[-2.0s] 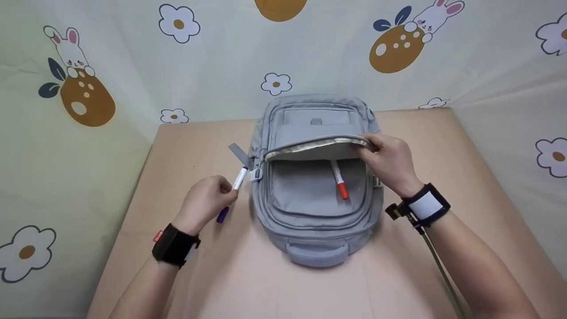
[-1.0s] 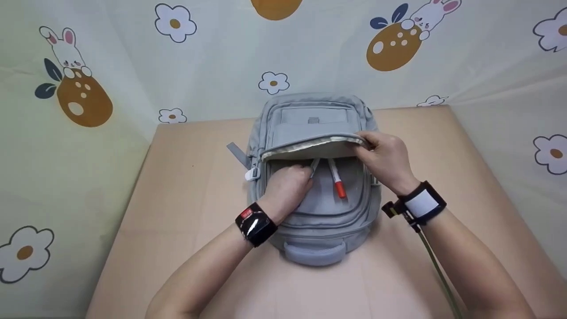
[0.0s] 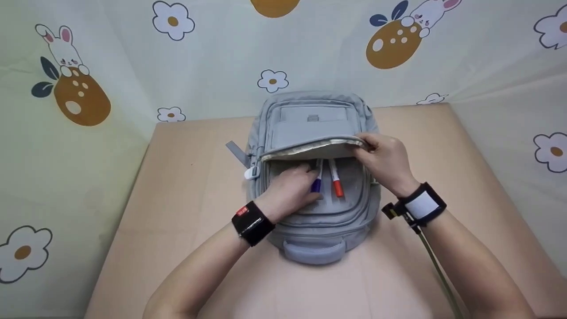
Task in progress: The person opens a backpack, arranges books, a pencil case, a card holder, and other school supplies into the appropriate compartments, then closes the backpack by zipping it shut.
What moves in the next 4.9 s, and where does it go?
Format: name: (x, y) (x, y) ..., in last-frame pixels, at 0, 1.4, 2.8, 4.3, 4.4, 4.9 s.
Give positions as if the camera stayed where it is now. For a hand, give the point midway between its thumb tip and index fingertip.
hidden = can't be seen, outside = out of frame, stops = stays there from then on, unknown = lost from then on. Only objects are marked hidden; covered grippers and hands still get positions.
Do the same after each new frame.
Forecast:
left hand: (316, 188) (295, 200) (261, 157) (256, 171) (256, 176) (255, 184)
right hand: (350, 144) (356, 196) (318, 185) unknown

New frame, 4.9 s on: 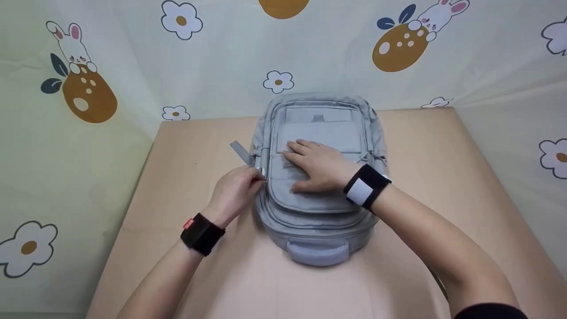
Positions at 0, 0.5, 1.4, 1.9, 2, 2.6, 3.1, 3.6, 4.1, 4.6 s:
left hand: (260, 184) (258, 186) (269, 212) (282, 219) (281, 219) (282, 220) (312, 223) (303, 213) (281, 207) (280, 207)
right hand: (285, 173) (314, 186) (315, 189) (320, 187) (327, 186) (346, 191) (345, 192) (345, 191) (343, 191) (316, 224)

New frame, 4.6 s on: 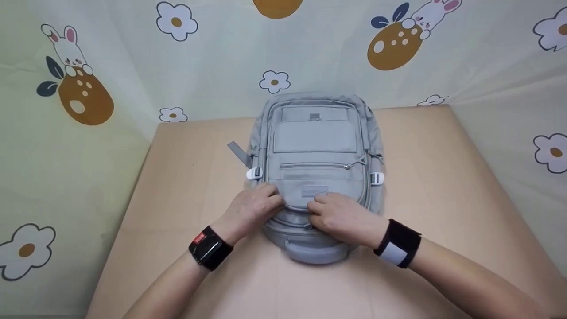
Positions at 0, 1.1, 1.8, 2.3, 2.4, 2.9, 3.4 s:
left hand: (278, 206) (289, 208) (325, 208) (325, 209) (324, 209) (340, 209) (343, 201)
right hand: (314, 223) (350, 221) (352, 217) (367, 195) (367, 191) stops

